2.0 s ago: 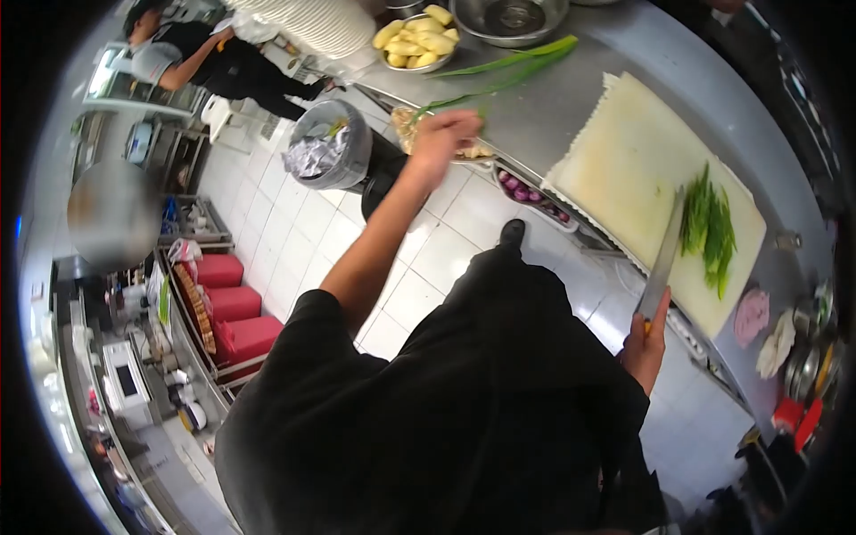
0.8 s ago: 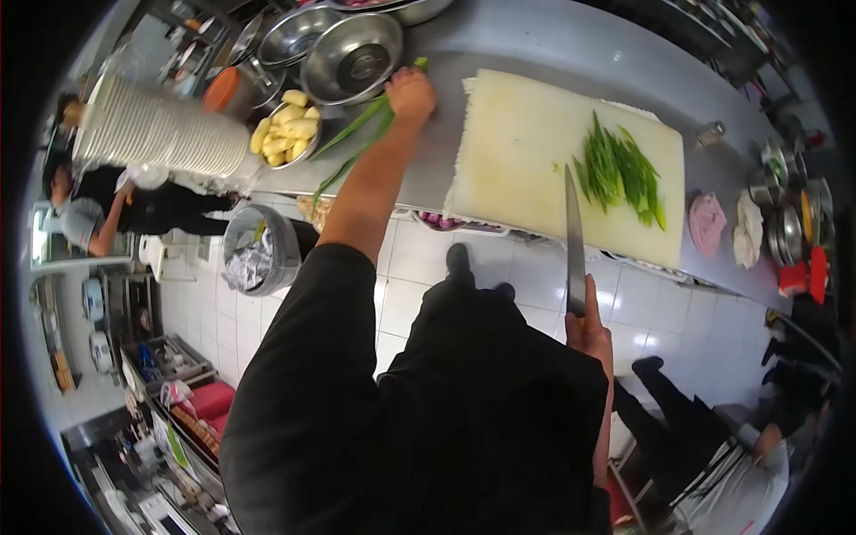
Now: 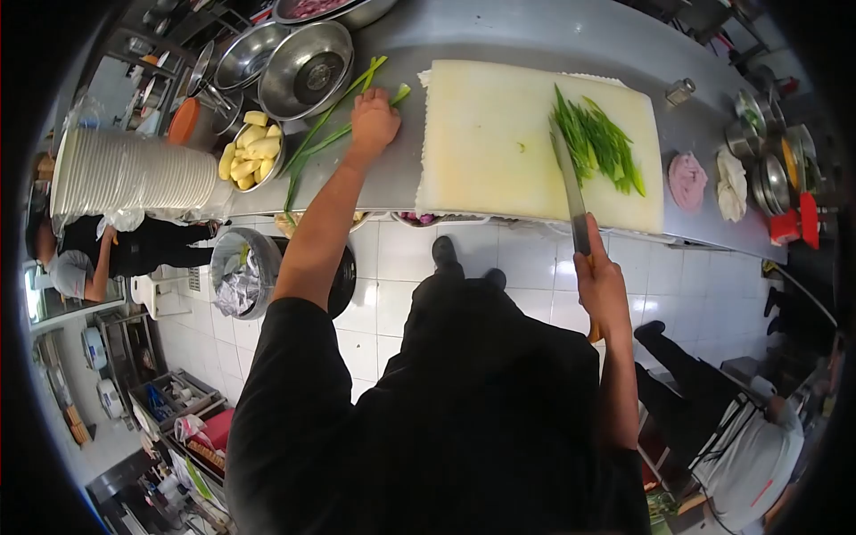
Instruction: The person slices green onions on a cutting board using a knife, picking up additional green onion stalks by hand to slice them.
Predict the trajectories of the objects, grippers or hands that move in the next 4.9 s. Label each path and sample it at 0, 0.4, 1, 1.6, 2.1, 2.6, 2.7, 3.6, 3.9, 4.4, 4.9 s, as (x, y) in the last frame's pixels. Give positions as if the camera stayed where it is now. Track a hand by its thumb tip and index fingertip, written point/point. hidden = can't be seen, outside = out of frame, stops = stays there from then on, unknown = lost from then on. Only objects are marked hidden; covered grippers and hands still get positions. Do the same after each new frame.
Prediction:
long kitchen knife with orange handle: (578, 218) (548, 226) (571, 235) (564, 247) (555, 245) (548, 236) (542, 225) (552, 245) (543, 230) (563, 193) (546, 234)
broad dark green onion leaf: (334, 136) (356, 135) (457, 133) (474, 141) (480, 138) (474, 126) (472, 128) (478, 137) (465, 132) (480, 147) (471, 138)
left hand: (389, 108)/(384, 96) (431, 88)/(432, 76) (496, 175)/(508, 166) (507, 174)/(513, 166) (509, 173)/(513, 167) (509, 175)/(513, 170) (506, 174)/(511, 168) (505, 166)/(507, 161) (504, 166)/(506, 161) (517, 179)/(519, 177) (501, 161)/(502, 158)
right hand: (578, 260)/(591, 216) (556, 278)/(564, 230) (576, 276)/(585, 230) (574, 293)/(579, 248) (568, 296)/(573, 250) (559, 289)/(564, 242) (551, 277)/(556, 229) (564, 297)/(570, 251) (553, 281)/(558, 234) (570, 228)/(576, 180) (558, 283)/(563, 239)

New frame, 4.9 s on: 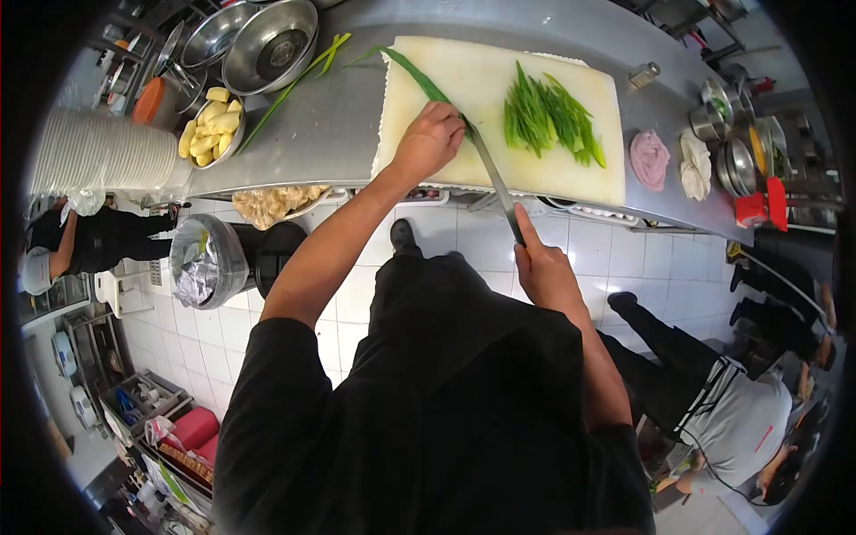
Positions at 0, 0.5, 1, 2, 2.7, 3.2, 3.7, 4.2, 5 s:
long kitchen knife with orange handle: (506, 201) (495, 181) (522, 177) (495, 178) (528, 186) (513, 210) (497, 175) (513, 191) (493, 177)
left hand: (460, 130)/(461, 128) (459, 132)/(460, 130) (478, 154)/(480, 150) (460, 134)/(461, 131) (481, 154)/(482, 153) (468, 138)/(469, 136) (467, 141)/(468, 139) (468, 140)/(468, 136) (459, 133)/(460, 130)
right hand: (519, 250)/(523, 205) (506, 223)/(504, 176) (532, 226)/(538, 179) (506, 224)/(506, 176) (540, 236)/(546, 187) (527, 260)/(531, 212) (506, 209)/(507, 163) (526, 242)/(531, 193) (508, 224)/(506, 176)

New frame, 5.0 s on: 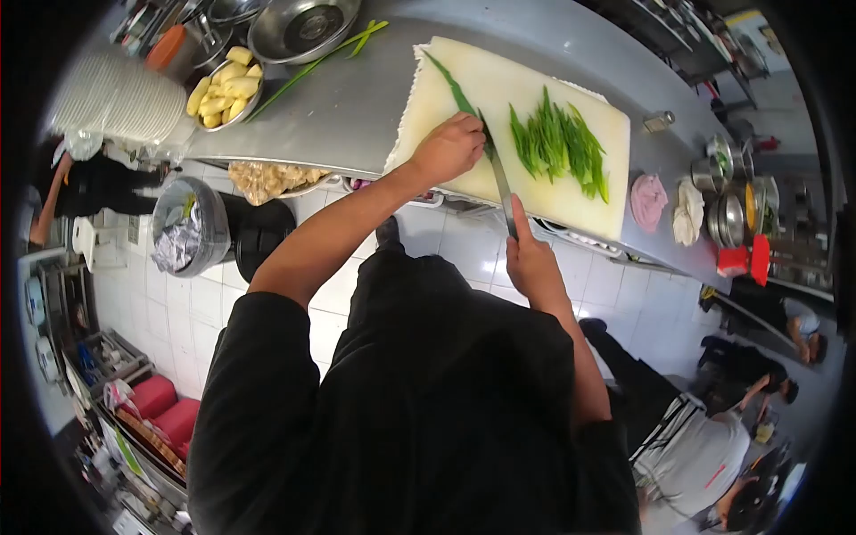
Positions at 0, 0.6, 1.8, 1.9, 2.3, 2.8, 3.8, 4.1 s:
long kitchen knife with orange handle: (506, 195) (533, 201) (536, 194) (541, 192) (519, 222) (511, 218) stops
broad dark green onion leaf: (460, 99) (477, 120) (471, 108) (471, 111) (477, 120) (472, 111) (482, 137) (480, 125)
left hand: (479, 145)/(481, 143) (495, 169)/(498, 166) (482, 146)/(484, 146) (484, 151)/(486, 149) (478, 143)/(481, 139) stops
right hand: (512, 243)/(518, 196) (535, 249)/(547, 202) (537, 230)/(550, 187) (541, 227)/(557, 183) (523, 273)/(537, 227) (516, 267)/(526, 221) (513, 262)/(527, 216) (507, 265)/(519, 218)

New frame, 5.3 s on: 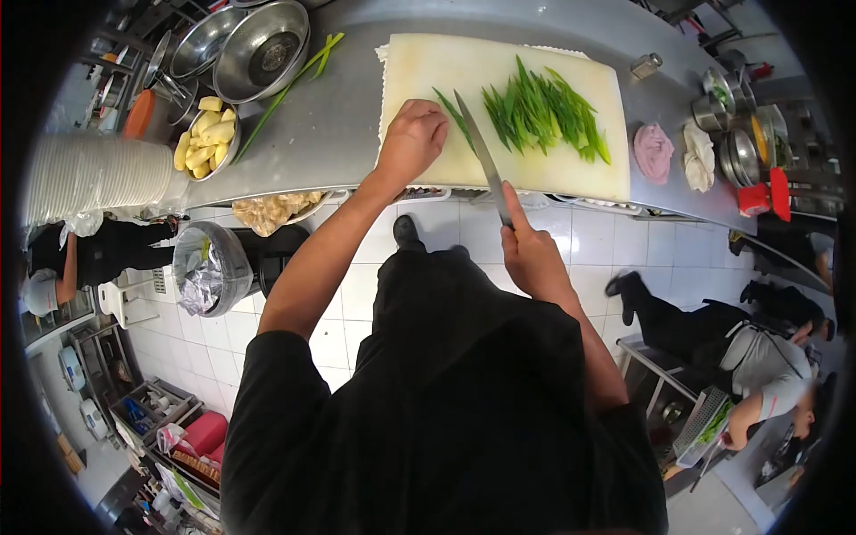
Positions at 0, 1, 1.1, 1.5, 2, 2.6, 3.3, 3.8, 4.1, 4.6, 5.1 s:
long kitchen knife with orange handle: (496, 187) (509, 161) (512, 168) (507, 179) (527, 177) (511, 189) (526, 204) (524, 220) stops
short pale green onion piece: (324, 56) (324, 56) (324, 56) (324, 56) (327, 48) (424, 93) (447, 115) (454, 116) stops
left hand: (443, 125)/(445, 122) (454, 124)/(456, 120) (448, 128)/(450, 122) (356, 85)/(352, 79) (342, 60)/(336, 57) (397, 109)/(415, 90) (448, 136)/(459, 119) (454, 138)/(465, 130) stops
right hand: (504, 233)/(509, 183) (514, 198)/(522, 151) (516, 211)/(522, 162) (513, 219)/(520, 174) (535, 239)/(550, 190) (520, 234)/(527, 187) (535, 249)/(540, 202) (535, 263)/(536, 215) stops

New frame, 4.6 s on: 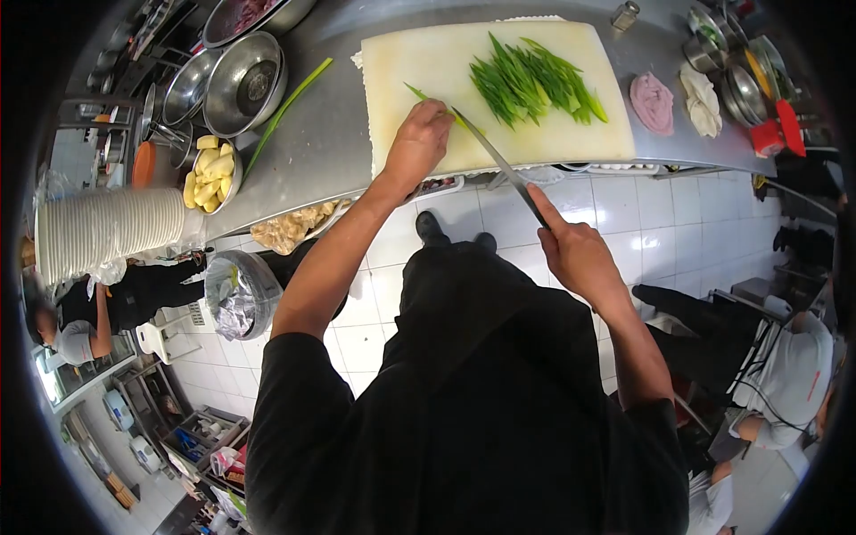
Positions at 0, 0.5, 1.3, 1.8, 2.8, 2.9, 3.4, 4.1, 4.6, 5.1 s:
long kitchen knife with orange handle: (522, 189) (521, 189) (495, 168) (513, 177) (505, 184) (505, 183) (499, 172) (502, 176) (509, 169) (512, 174)
short pale green onion piece: (436, 104) (440, 105) (435, 99) (450, 117) (438, 104) (438, 103) (440, 105) hidden hidden hidden
long slender green onion stalk: (281, 112) (281, 112) (281, 112) (281, 112) (281, 112) (281, 112) (281, 112) (281, 112) (281, 122) (333, 95)
left hand: (443, 127)/(451, 119) (443, 126)/(453, 118) (443, 126)/(453, 117) (437, 123)/(443, 115) (442, 117)/(445, 111) (442, 116)/(445, 110) (440, 115)/(443, 110) (350, 91)/(349, 78) (314, 98)/(310, 87) (357, 84)/(369, 65)
right hand: (544, 235)/(536, 185) (546, 234)/(535, 183) (511, 207)/(503, 158) (530, 225)/(527, 172) (525, 227)/(517, 175) (525, 226)/(517, 174) (518, 215)/(505, 166) (521, 218)/(516, 169) (529, 221)/(527, 170) (529, 221)/(528, 169)

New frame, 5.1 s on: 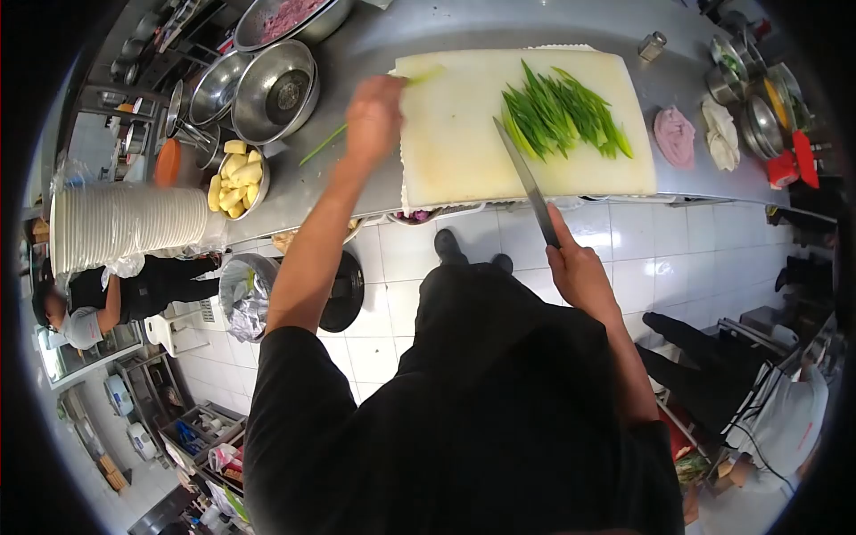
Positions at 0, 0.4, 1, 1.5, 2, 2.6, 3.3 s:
long kitchen knife with orange handle: (539, 206) (542, 206) (534, 219) (530, 216) (552, 183) (531, 210) (521, 202)
long slender green onion stalk: (366, 112) (437, 120) (431, 119) (425, 116) (461, 134) (449, 129) (435, 121)
left hand: (392, 105)/(405, 87) (465, 154)/(474, 146) (471, 154)/(473, 151) (472, 154)/(474, 149) (496, 174)/(498, 170) (476, 156)/(478, 150) (476, 157)/(477, 153)
right hand: (552, 252)/(554, 203) (558, 254)/(559, 205) (554, 264)/(549, 218) (556, 265)/(544, 214) (565, 219)/(562, 171) (551, 254)/(546, 206) (540, 245)/(533, 196)

